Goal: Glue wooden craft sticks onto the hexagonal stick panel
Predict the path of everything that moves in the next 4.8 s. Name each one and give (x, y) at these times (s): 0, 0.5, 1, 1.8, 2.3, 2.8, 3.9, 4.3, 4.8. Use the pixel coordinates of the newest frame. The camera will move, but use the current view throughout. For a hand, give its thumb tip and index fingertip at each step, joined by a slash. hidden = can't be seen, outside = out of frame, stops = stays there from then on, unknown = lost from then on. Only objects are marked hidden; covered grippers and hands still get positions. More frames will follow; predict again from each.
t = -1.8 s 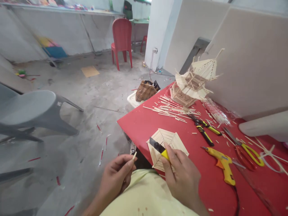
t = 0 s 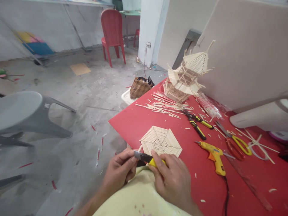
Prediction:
yellow and black utility knife: (152, 161) (232, 160) outside stops
thin wooden craft stick: (139, 150) (139, 146) (158, 134) (163, 120) (162, 123) stops
left hand: (137, 157)/(139, 160) (141, 147)/(138, 155) (162, 128)/(154, 129) (161, 117)/(158, 119) (154, 120)/(157, 123) (152, 121)/(157, 123) stops
right hand: (158, 163)/(157, 149) (231, 164)/(250, 155) unknown

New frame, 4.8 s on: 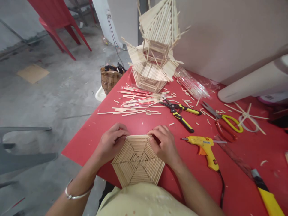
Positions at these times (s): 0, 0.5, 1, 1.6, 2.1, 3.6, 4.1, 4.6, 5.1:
yellow and black utility knife: (266, 196) (266, 196) (266, 196) (266, 196) (266, 196) (265, 182) (154, 202) (152, 215) outside
thin wooden craft stick: (137, 136) (137, 136) (137, 136) (137, 136) (136, 135) outside outside outside outside
left hand: (123, 136)/(130, 138) (122, 137)/(129, 138) (122, 137)/(130, 138) (122, 137)/(129, 139) (125, 135)/(127, 139) outside outside outside outside
right hand: (152, 137)/(148, 136) (153, 136)/(148, 137) (150, 137)/(149, 137) (150, 136)/(149, 138) (147, 134)/(147, 136) (274, 206)/(269, 189) outside outside outside

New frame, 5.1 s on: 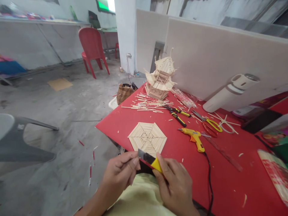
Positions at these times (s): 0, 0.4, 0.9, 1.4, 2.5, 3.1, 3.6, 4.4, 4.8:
yellow and black utility knife: (155, 163) (171, 155) (172, 155) (154, 167) hidden (238, 174) stops
thin wooden craft stick: (137, 157) (140, 160) (142, 160) (139, 158) (144, 135) (144, 123) (148, 121) stops
left hand: (139, 157)/(138, 168) (141, 162)/(139, 173) (143, 163)/(141, 172) (145, 160)/(142, 169) (147, 135)/(144, 139) (147, 122)/(146, 124) (142, 117)/(141, 119) (139, 117)/(141, 121) (137, 118)/(140, 121)
right hand: (159, 170)/(160, 153) (170, 164)/(174, 149) (169, 164)/(173, 149) (159, 173)/(159, 156) unknown

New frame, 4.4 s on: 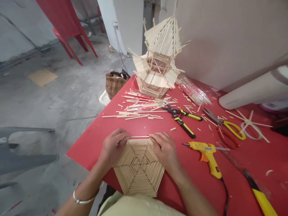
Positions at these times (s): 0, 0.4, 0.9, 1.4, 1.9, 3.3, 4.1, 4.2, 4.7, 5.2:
thin wooden craft stick: (140, 137) (140, 138) (139, 138) (139, 139) (138, 139) (118, 152) (145, 143) (145, 142) stops
yellow hot glue gun: (207, 152) (207, 152) (207, 152) (207, 152) (207, 152) (206, 151) (187, 152) (185, 148) (182, 141) (181, 141)
left hand: (127, 136)/(131, 140) (125, 138)/(130, 140) (125, 138)/(131, 140) (123, 141)/(132, 139) (125, 140)/(130, 142) (119, 148)/(115, 154) (149, 143)/(146, 144) (148, 141)/(147, 143) (141, 139)/(141, 143) (139, 141)/(139, 145)
right hand: (154, 139)/(148, 137) (154, 141)/(148, 136) (154, 141)/(147, 138) (154, 142)/(147, 138) (151, 141)/(148, 139) (208, 166)/(210, 160) (179, 160)/(194, 158) (179, 155)/(192, 153) (187, 150)/(192, 144) (186, 149)/(191, 144)

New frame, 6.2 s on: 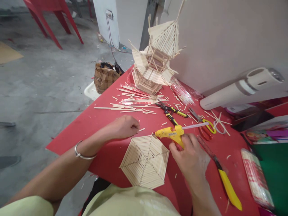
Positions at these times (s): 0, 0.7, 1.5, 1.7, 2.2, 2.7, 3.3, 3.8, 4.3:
yellow hot glue gun: (173, 133) (164, 133) (148, 134) (149, 133) (157, 133) (190, 146) (199, 148) stops
left hand: (133, 132)/(133, 135) (133, 130)/(133, 134) (131, 126)/(132, 130) (131, 126)/(132, 131) (132, 128)/(130, 131) (139, 131)/(138, 133) (144, 135)/(142, 136) stops
right hand: (177, 141)/(179, 136) (170, 140)/(172, 136) (156, 140)/(157, 137) (157, 139)/(157, 137) (162, 140)/(164, 136) (191, 152)/(191, 151) (181, 149)/(181, 142) (160, 139)/(156, 134) (159, 138)/(155, 134)

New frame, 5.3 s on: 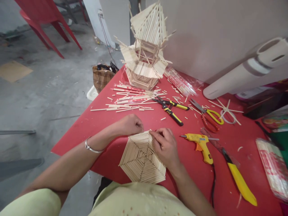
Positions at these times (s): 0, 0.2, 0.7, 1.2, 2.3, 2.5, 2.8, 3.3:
left hand: (140, 131)/(141, 135) (140, 131)/(142, 135) (140, 131)/(142, 135) (138, 132)/(140, 136) (124, 142)/(131, 138) (121, 144)/(131, 138) (119, 145)/(131, 138) (126, 141)/(131, 138)

